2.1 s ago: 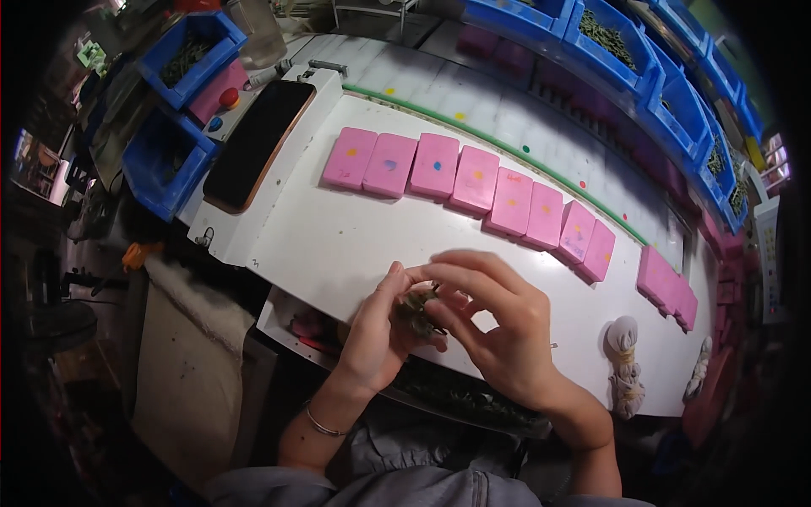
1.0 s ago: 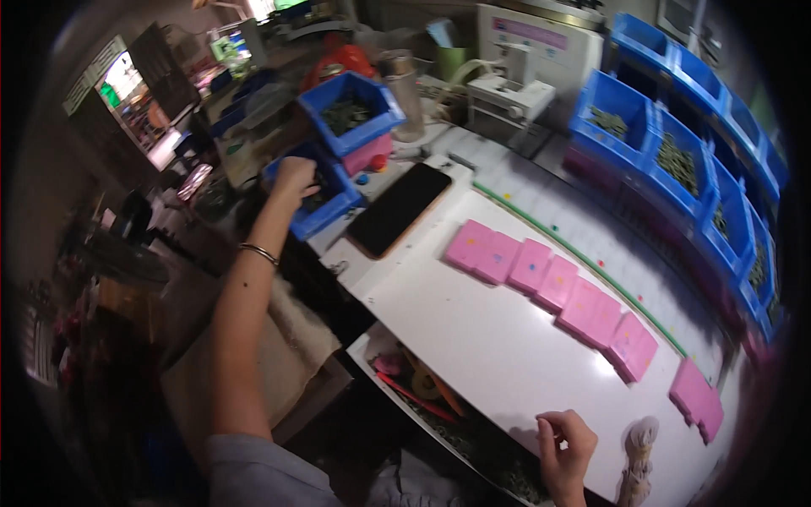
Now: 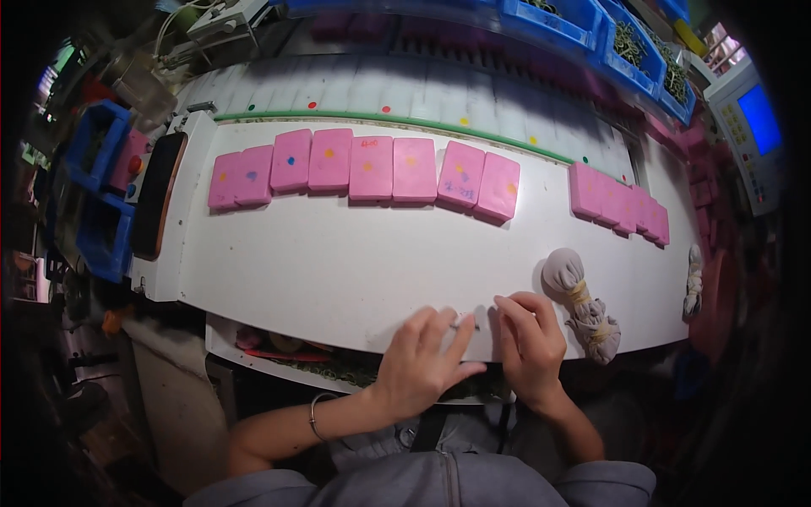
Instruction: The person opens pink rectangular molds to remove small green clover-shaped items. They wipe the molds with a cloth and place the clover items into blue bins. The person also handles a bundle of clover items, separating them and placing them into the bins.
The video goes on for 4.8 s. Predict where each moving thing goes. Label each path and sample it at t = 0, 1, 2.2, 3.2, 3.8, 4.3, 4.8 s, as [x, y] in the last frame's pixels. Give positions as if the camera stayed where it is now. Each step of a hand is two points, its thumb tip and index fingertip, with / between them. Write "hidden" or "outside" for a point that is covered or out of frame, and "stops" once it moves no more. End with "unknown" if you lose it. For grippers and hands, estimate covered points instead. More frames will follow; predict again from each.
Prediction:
pink rectangular mold: [498, 188] [498, 188] [495, 198] [440, 299] [438, 310] [446, 316] [454, 311]
green molded clover piece: hidden hidden hidden [442, 280] [449, 316] [461, 317] [465, 318]
left hand: [472, 363]/[470, 322] [241, 339]/[241, 340] [450, 258]/[447, 223] [410, 250]/[471, 283] [422, 281]/[460, 337] [431, 270]/[476, 326] [433, 267]/[479, 327]
right hand: [503, 316]/[503, 298] [491, 314]/[477, 301] [503, 230]/[513, 162] [485, 300]/[478, 262] [467, 296]/[465, 285] [472, 315]/[481, 309] [476, 320]/[487, 312]

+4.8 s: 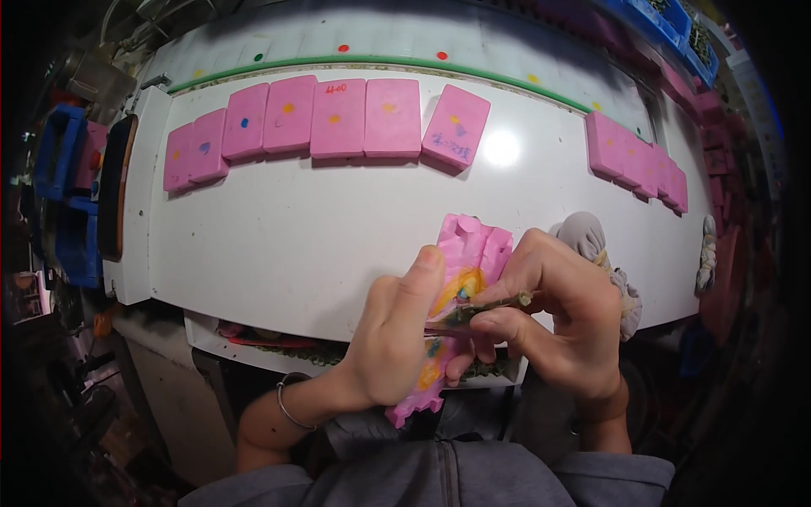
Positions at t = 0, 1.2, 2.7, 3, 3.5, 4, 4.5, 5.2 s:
pink rectangular mold: [454, 304] [441, 368] [424, 352] [423, 349] [426, 364] [431, 318] [509, 329] [467, 261]
tied gray cloth pouch: [596, 260] [596, 260] [596, 260] [596, 260] [596, 260] [596, 260] [596, 260] [569, 225]
green molded clover piece: [469, 313] [518, 342] [476, 339] [482, 341] [478, 344] hidden hidden hidden
left hand: [425, 246]/[486, 319] [488, 350]/[494, 320] [463, 336]/[480, 320] [470, 337]/[484, 315] [463, 344]/[483, 322] [345, 230]/[426, 229] [439, 399]/[469, 177] [430, 203]/[462, 199]
right hand: [482, 315]/[497, 307] [521, 350]/[532, 323] [505, 329]/[487, 331] [506, 338]/[500, 324] [496, 344]/[504, 327] outside [523, 216]/[458, 279] [578, 292]/[593, 214]

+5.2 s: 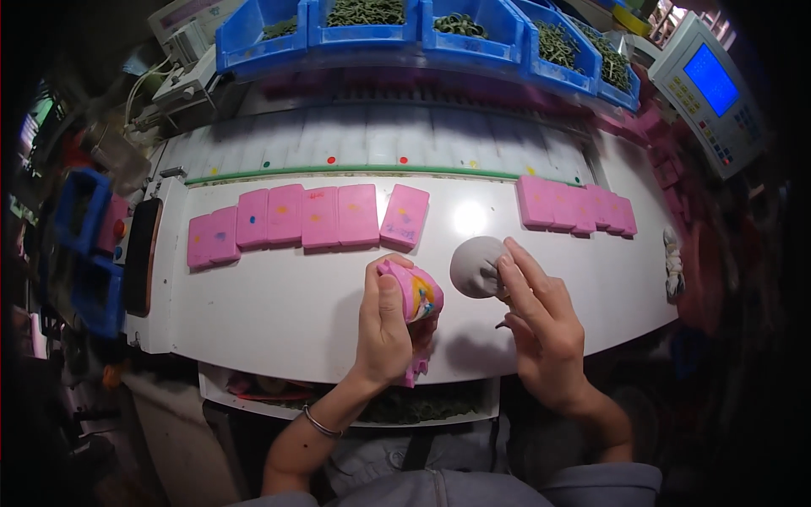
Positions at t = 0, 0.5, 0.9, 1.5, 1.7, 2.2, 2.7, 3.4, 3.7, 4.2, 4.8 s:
pink rectangular mold: [417, 311] [383, 291] [393, 290] [383, 278] [364, 276] [379, 269] [419, 287] [230, 177] [185, 128] [192, 120] hidden
pink rectangular mold: [404, 217] [404, 217] [404, 217] [404, 217] [404, 217] [404, 217] [404, 217] [404, 217] [396, 218] [395, 239] [388, 307]
tied gray cloth pouch: [488, 273] [439, 283] [446, 271] [438, 282] [447, 304] [430, 323] [495, 285] stops
left hand: [385, 273]/[411, 268] [384, 269]/[411, 260] [379, 270]/[406, 254] [391, 265]/[407, 252] [375, 266]/[404, 247] [397, 275]/[405, 253] [433, 322]/[437, 257] [230, 172]/[263, 172] [196, 140]/[186, 139] [413, 267]/[399, 250] [366, 272]/[422, 282]
right hand: [515, 323]/[501, 260] [491, 327]/[447, 271] [488, 325]/[456, 259] [484, 341]/[444, 276] [487, 364]/[445, 301] [485, 366]/[435, 311] [439, 328]/[443, 298] [411, 302]/[424, 241] [417, 268]/[425, 199] [402, 296]/[420, 186] [431, 329]/[419, 304]

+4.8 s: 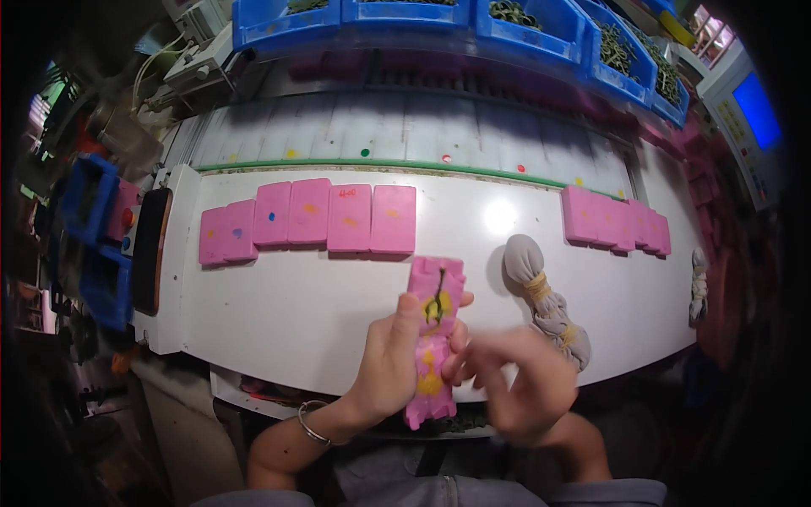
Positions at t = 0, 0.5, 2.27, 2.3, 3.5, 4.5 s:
pink rectangular mold: [433, 336] [448, 349] [410, 372] [411, 372] [410, 374] [466, 349]
green molded clover piece: [437, 303] [456, 341] [485, 370] [485, 370] [436, 352] hidden
left hand: [408, 290]/[464, 298] [425, 318]/[458, 372] [466, 377]/[469, 354] [464, 378]/[468, 354] [443, 360]/[447, 341] [409, 286]/[467, 282]
right hand: [473, 356]/[466, 332] [496, 306]/[485, 306] [493, 378]/[494, 353] [492, 380]/[493, 354] [461, 360]/[453, 354] [506, 265]/[486, 253]

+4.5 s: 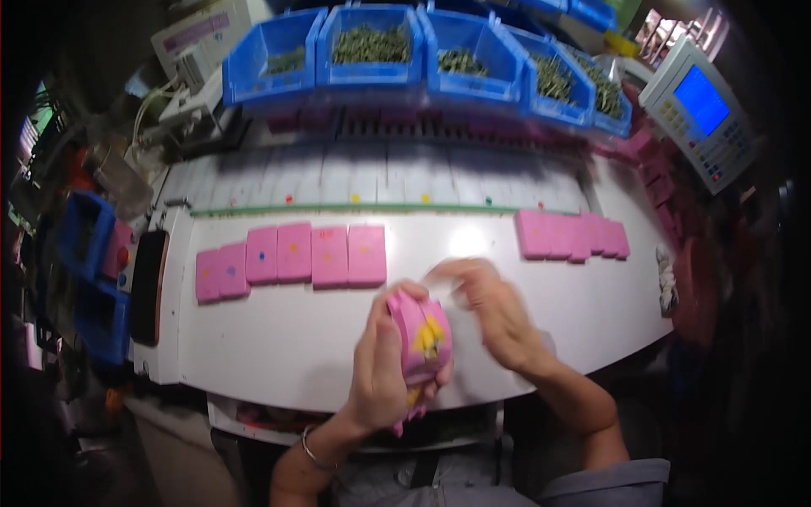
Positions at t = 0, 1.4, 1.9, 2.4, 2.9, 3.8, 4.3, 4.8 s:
pink rectangular mold: [419, 345] [404, 336] [396, 322] [417, 331] [367, 333] [206, 159] hidden hidden
pink rectangular mold: [367, 255] [367, 255] [367, 255] [367, 255] [367, 255] [383, 272] [386, 328] [411, 370]
tied gray cloth pouch: [542, 342] [436, 322] [421, 349] [474, 318] stops
green molded clover piece: hidden hidden hidden hidden hidden hidden [384, 313] [416, 349]
left hand: [375, 306]/[426, 301] [391, 302]/[414, 290] [373, 295]/[408, 284] [377, 315]/[417, 295] [391, 319]/[405, 289] [319, 205]/[314, 204] [356, 298]/[410, 312] [390, 328]/[436, 354]
right hand: [459, 284]/[444, 277] [485, 370]/[440, 319] [470, 391]/[427, 347] [440, 365]/[441, 308] [401, 347]/[409, 299] [387, 299]/[402, 219] [407, 376]/[431, 344] [443, 319]/[432, 317]

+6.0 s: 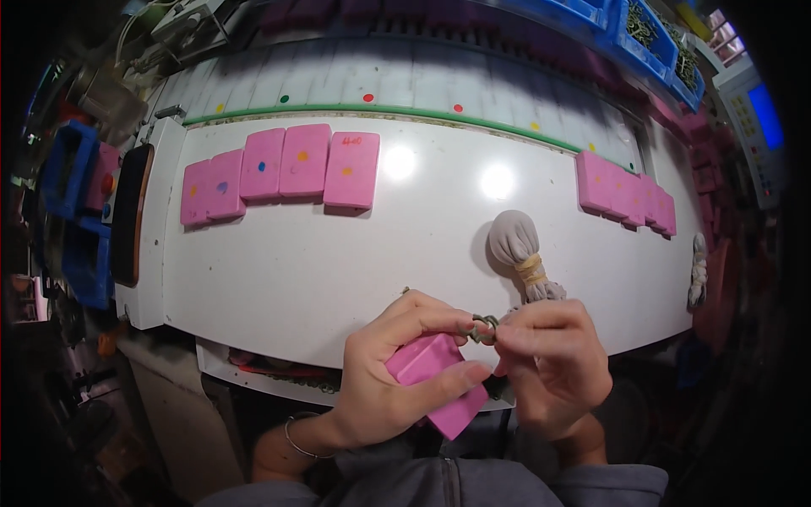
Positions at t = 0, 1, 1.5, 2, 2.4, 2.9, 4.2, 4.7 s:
pink rectangular mold: [437, 382] [438, 389] [421, 361] [391, 267] [471, 333] [435, 300] [439, 292] [457, 256]
tied gray cloth pouch: [526, 262] [526, 262] [526, 262] [526, 262] [526, 262] [504, 257] [474, 263] [461, 304]
green molded clover piece: [483, 328] [472, 361] [441, 325] hidden hidden hidden hidden hidden
left hand: [481, 369]/[475, 332] [475, 369]/[480, 353] [451, 332]/[450, 316] [299, 177]/[380, 179] [363, 289]/[436, 172] [397, 234]/[445, 225] [427, 233]/[448, 214] [430, 237]/[442, 209]
right hand: [496, 346]/[504, 329] [487, 364]/[500, 350] [474, 327]/[465, 321] outside [492, 208]/[454, 226] [532, 307]/[529, 239] [515, 321]/[481, 255] [498, 362]/[461, 300]

